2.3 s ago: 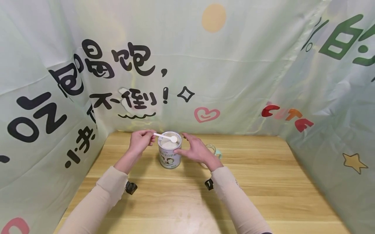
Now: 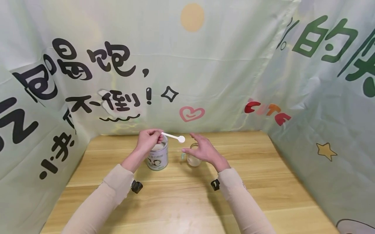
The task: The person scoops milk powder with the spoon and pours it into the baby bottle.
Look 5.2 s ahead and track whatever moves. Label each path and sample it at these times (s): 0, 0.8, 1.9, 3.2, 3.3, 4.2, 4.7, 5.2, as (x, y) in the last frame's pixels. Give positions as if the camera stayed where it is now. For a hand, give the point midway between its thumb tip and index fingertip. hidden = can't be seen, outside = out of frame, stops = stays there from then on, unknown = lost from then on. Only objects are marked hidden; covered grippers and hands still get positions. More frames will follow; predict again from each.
white plastic measuring spoon: (174, 136) (179, 137) (185, 140) (187, 140) (188, 140) (190, 141) stops
left hand: (164, 132) (170, 132) (176, 134) (181, 135) (181, 136) (184, 140) stops
right hand: (189, 142) (192, 142) (196, 148) stops

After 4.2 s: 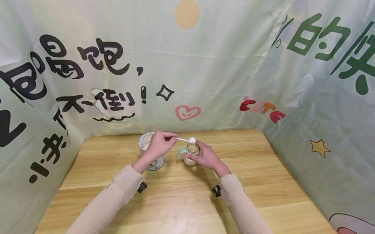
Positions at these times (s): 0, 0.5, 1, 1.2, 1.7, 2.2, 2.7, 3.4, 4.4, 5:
white plastic measuring spoon: (186, 140) (186, 140) (186, 142) (186, 142) (185, 145) (185, 143) (183, 140) (173, 137) (158, 134) (148, 133)
left hand: (180, 139) (180, 139) (180, 141) (180, 141) (180, 143) (179, 141) (176, 136) (164, 131) (148, 127) (138, 126)

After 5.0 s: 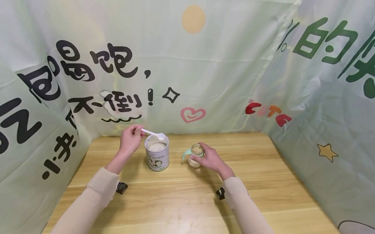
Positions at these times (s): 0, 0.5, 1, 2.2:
white plastic measuring spoon: (154, 134) (150, 135) (150, 139) (154, 145)
left hand: (144, 127) (141, 128) (142, 132) (150, 136)

